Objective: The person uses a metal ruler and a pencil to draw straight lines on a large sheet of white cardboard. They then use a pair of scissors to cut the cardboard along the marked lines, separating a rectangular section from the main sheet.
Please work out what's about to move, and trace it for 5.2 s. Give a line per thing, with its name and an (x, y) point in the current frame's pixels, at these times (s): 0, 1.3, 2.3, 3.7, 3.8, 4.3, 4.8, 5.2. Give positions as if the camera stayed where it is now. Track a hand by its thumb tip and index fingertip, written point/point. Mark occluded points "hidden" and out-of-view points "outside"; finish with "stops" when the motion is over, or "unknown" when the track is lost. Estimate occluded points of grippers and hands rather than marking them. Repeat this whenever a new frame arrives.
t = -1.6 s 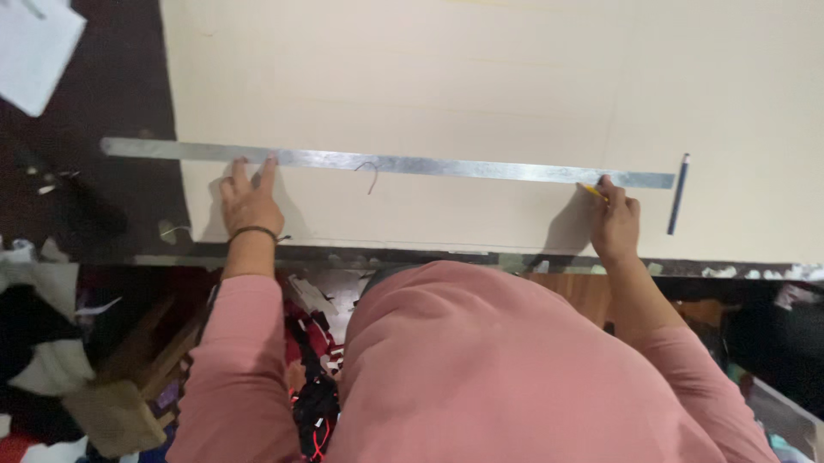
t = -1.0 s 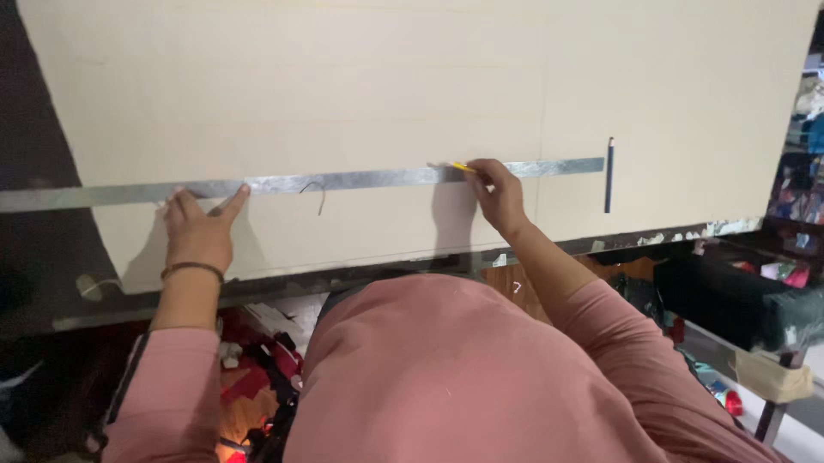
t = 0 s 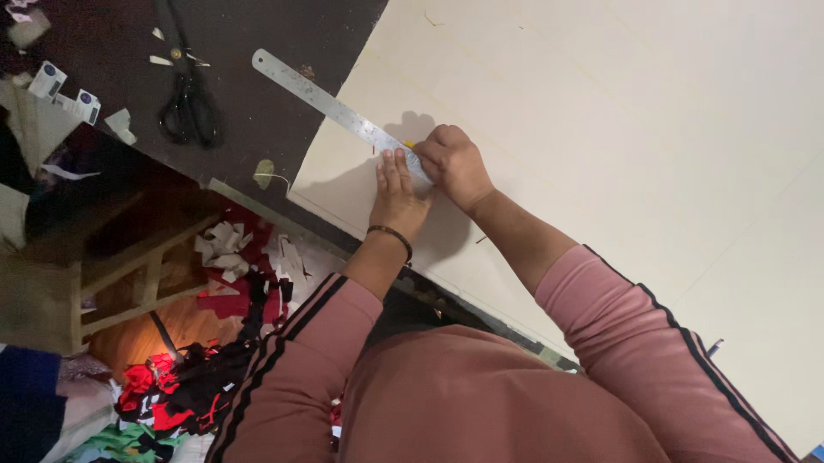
long metal ruler: (435, 184) (476, 204) (509, 221) (483, 275) (481, 275) (488, 268) (487, 266) (503, 274)
short yellow marking pencil: (411, 145) (538, 229) (676, 323) (623, 374) (624, 373) (633, 377) stops
left hand: (439, 195)/(408, 161) (433, 197)/(444, 177) (414, 191)/(455, 182) (385, 250)/(379, 220) (384, 250)/(376, 220) (392, 250)/(390, 214) (395, 249)/(392, 212) (407, 247)/(393, 210)
right hand: (420, 155)/(419, 153) (545, 236)/(551, 248) (692, 331)/(678, 323) (626, 385)/(638, 368) (626, 383)/(633, 372) (636, 385)/(637, 373) (638, 393)/(647, 368) (640, 388)/(655, 368)

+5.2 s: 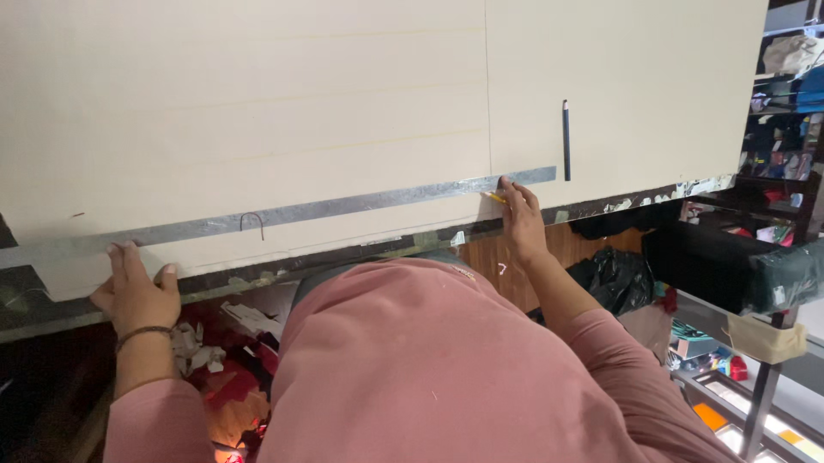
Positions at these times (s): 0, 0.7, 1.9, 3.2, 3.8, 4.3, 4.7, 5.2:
long metal ruler: (277, 216) (274, 215) (266, 216) (221, 225) (200, 227) (130, 245) (181, 229) (252, 213)
short yellow marking pencil: (497, 198) (496, 195) (497, 194) (76, 242) (45, 240) outside (160, 219) (360, 187)
left hand: (165, 264)/(125, 244) (166, 262)/(126, 243) (168, 267)/(129, 248) (148, 275)/(156, 250) (160, 256)/(129, 237) (159, 272)/(149, 242) (163, 251)/(166, 234) (135, 272)/(154, 239)
right hand: (507, 206)/(504, 179) (508, 204)/(503, 176) (507, 202)/(506, 195) (87, 243)/(70, 240) (54, 245)/(51, 241) outside/(1, 245) (165, 221)/(166, 221) (371, 187)/(366, 189)

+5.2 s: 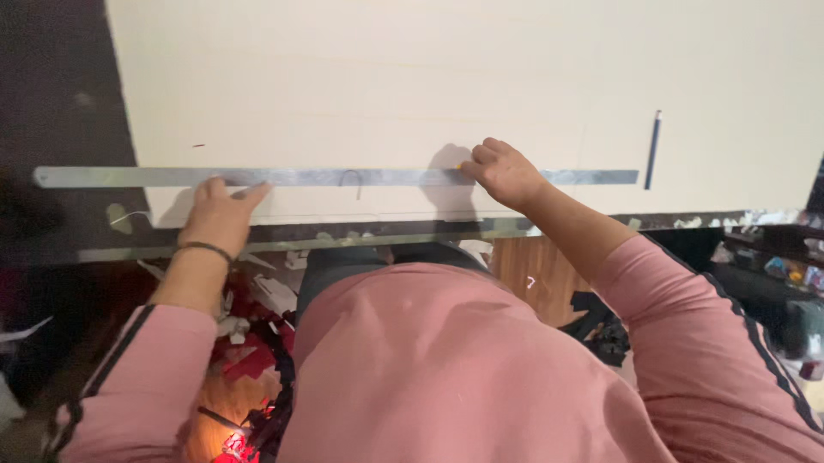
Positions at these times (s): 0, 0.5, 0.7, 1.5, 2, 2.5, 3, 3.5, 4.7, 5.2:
long metal ruler: (358, 177) (361, 179) (363, 179) (386, 200) (367, 173) (328, 108) (49, 39) (107, 192) stops
short yellow marking pencil: (460, 168) (561, 169) (588, 170) (576, 169) (592, 186) (496, 285) (155, 195) (138, 46) stops
black tailor scissors: outside outside outside outside outside outside outside (83, 233) (598, 243) (576, 278)
left hand: (245, 215)/(268, 187) (216, 224)/(261, 186) (230, 214)/(268, 184) (290, 212)/(289, 201) (258, 163)/(245, 133) (42, 195)/outside outside (57, 235)/(65, 227) (567, 231)/(572, 218) (536, 225)/(558, 210)
right hand: (473, 168)/(467, 170) (595, 170)/(578, 168) (616, 169)/(602, 167) (588, 194)/(589, 185) (588, 222)/(605, 209) (456, 307)/(463, 285) (131, 244)/(123, 205) (317, 196)/(311, 171) (583, 279)/(582, 278) (581, 298)/(579, 307)

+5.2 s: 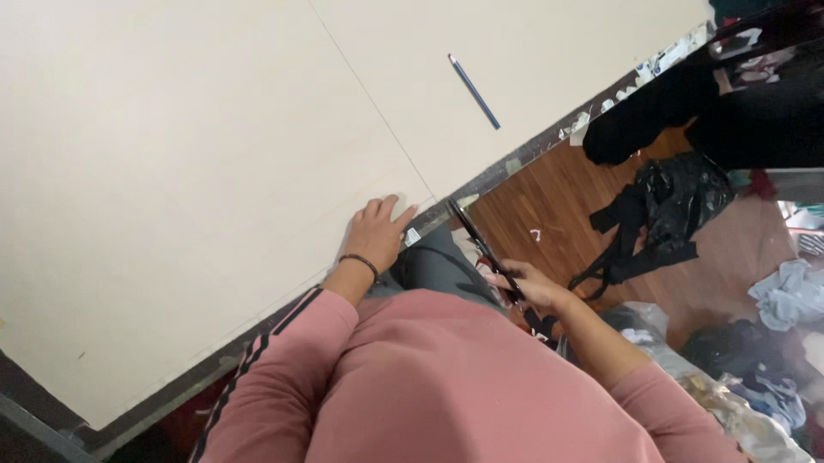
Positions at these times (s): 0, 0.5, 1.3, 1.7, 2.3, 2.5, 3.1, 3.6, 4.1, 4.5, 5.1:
black tailor scissors: (487, 253) (461, 229) (454, 220) (445, 205) (419, 161) (418, 158) (395, 116) (380, 96) (357, 67) (342, 39) outside
left hand: (400, 238)/(412, 211) (405, 237)/(417, 206) (401, 238)/(407, 200) (400, 236)/(405, 202) (400, 235)/(404, 202) (399, 234)/(404, 202) (370, 145)/(346, 102) (369, 145)/(351, 104) (368, 144)/(350, 104) (363, 132)/(346, 96) (326, 64)/(307, 30)
right hand: (485, 279)/(495, 285) (459, 264)/(473, 268) (446, 256)/(466, 262) (438, 241)/(458, 249) (416, 206)/(436, 217) (417, 203)/(438, 214) (401, 175)/(424, 188) (388, 159)/(409, 174) (371, 138)/(397, 154) (360, 117)/(386, 133) (333, 79)/(361, 104)

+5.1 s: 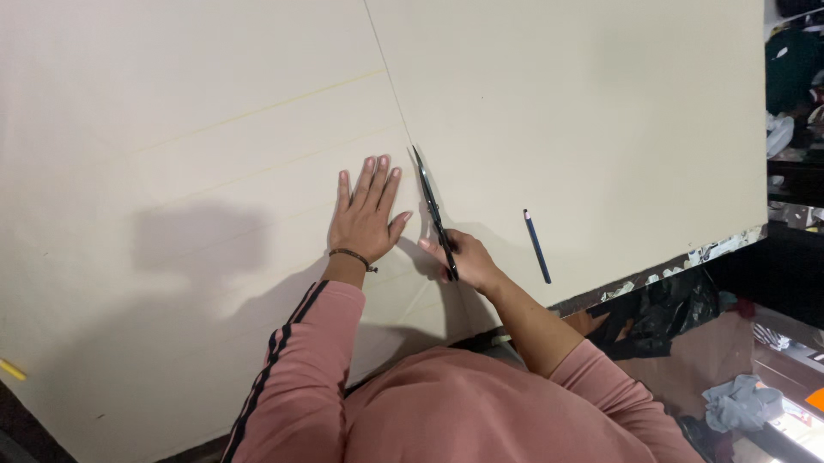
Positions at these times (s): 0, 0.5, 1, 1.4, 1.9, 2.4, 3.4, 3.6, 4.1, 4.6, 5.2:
black tailor scissors: (434, 212) (425, 183) (420, 162) (411, 138) (555, 229) (530, 172) (428, 48) (422, 50) (399, 58) (361, 65) (325, 78)
left hand: (411, 212)/(399, 169) (410, 211)/(399, 168) (410, 212)/(398, 168) (410, 212)/(397, 169) (488, 276)/(499, 236) (441, 210)/(448, 169) (404, 141)/(387, 102) (402, 142)/(385, 102) (399, 143)/(382, 104) stops
right hand: (418, 240)/(435, 255) (405, 212)/(428, 232) (398, 190)/(422, 209) (390, 164)/(413, 186) (542, 231)/(541, 264) (537, 204)/(560, 207) (459, 72)/(481, 47) (452, 74)/(472, 49) (427, 83)/(449, 55) (393, 92)/(416, 64) (356, 107)/(378, 79)

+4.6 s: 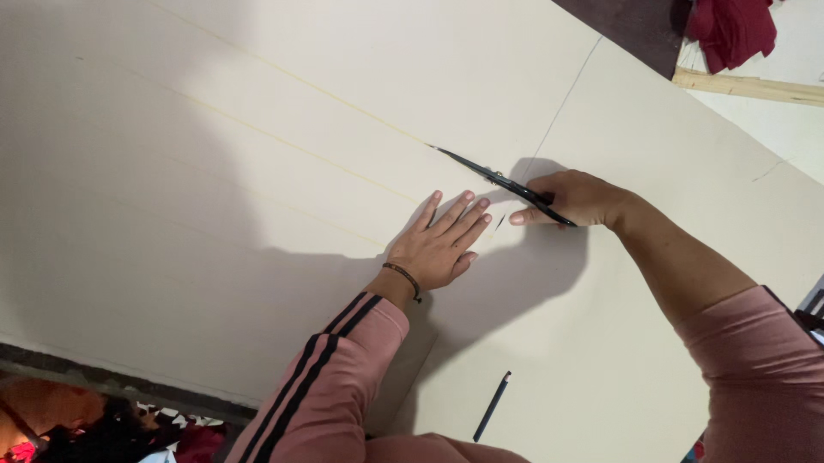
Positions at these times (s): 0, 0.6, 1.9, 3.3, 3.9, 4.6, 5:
black tailor scissors: (505, 183) (474, 169) (400, 133) (317, 95) (290, 80) (229, 53) (209, 39)
left hand: (475, 256)/(490, 218) (473, 254)/(486, 216) (313, 179)/(304, 125) (305, 178)/(295, 124) stops
right hand: (512, 226)/(543, 221) (479, 214)/(513, 209) (386, 186)/(431, 183) (320, 142)/(364, 141) (296, 127)/(340, 127) (234, 101)/(281, 101) (215, 85)/(267, 88)

